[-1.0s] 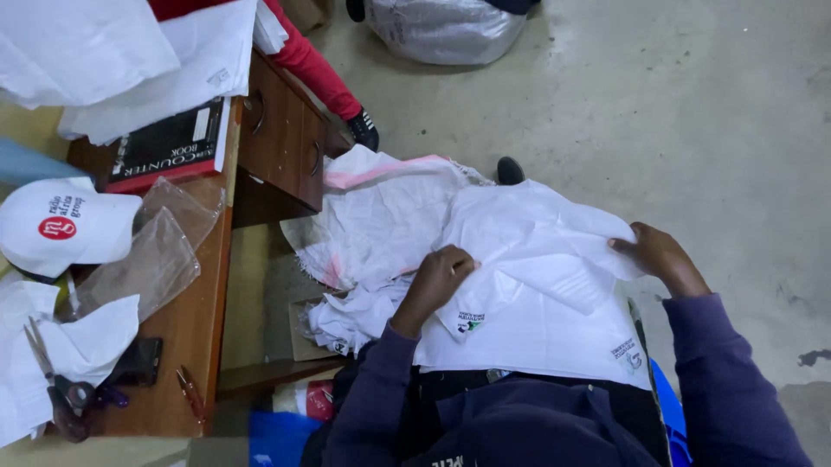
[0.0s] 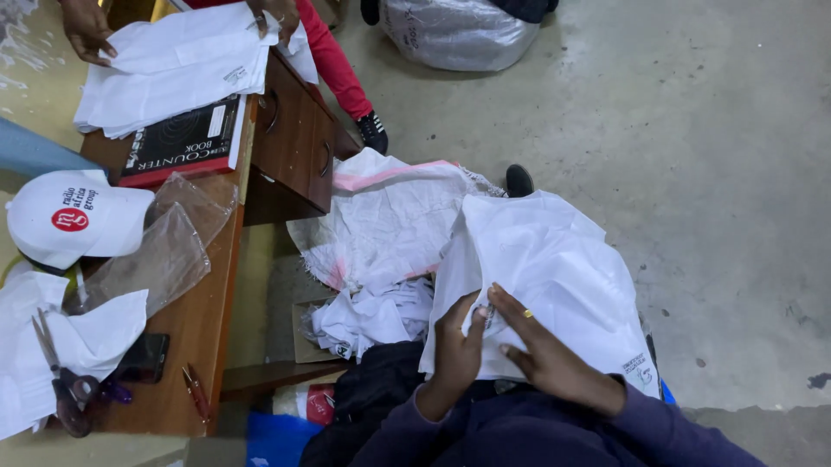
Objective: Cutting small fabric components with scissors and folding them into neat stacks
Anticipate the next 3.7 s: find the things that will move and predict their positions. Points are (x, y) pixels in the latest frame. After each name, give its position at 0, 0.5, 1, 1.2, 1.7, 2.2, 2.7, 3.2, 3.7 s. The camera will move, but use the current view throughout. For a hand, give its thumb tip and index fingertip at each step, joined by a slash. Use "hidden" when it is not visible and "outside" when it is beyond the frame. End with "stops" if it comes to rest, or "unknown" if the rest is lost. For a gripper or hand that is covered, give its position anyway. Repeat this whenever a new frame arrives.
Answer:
white cloth with green and black logo: (526, 266) (488, 280) (485, 257) (487, 247) (532, 161) (552, 175) (537, 277) (532, 289) (533, 292)
left hand: (489, 312)/(491, 294) (483, 324)/(501, 281) (522, 263)/(476, 232) (499, 220)/(474, 202) (423, 166)/(428, 162) (413, 221)/(427, 213) (424, 326)/(436, 316) (428, 348)/(441, 341) (423, 362)/(443, 351)
right hand: (504, 338)/(495, 299) (504, 285)/(481, 261) (492, 244)/(484, 238) (486, 237)/(483, 227) (612, 58)/(620, 54) (696, 172)/(705, 142) (656, 347)/(639, 339) (662, 388)/(645, 380) (670, 397)/(654, 401)

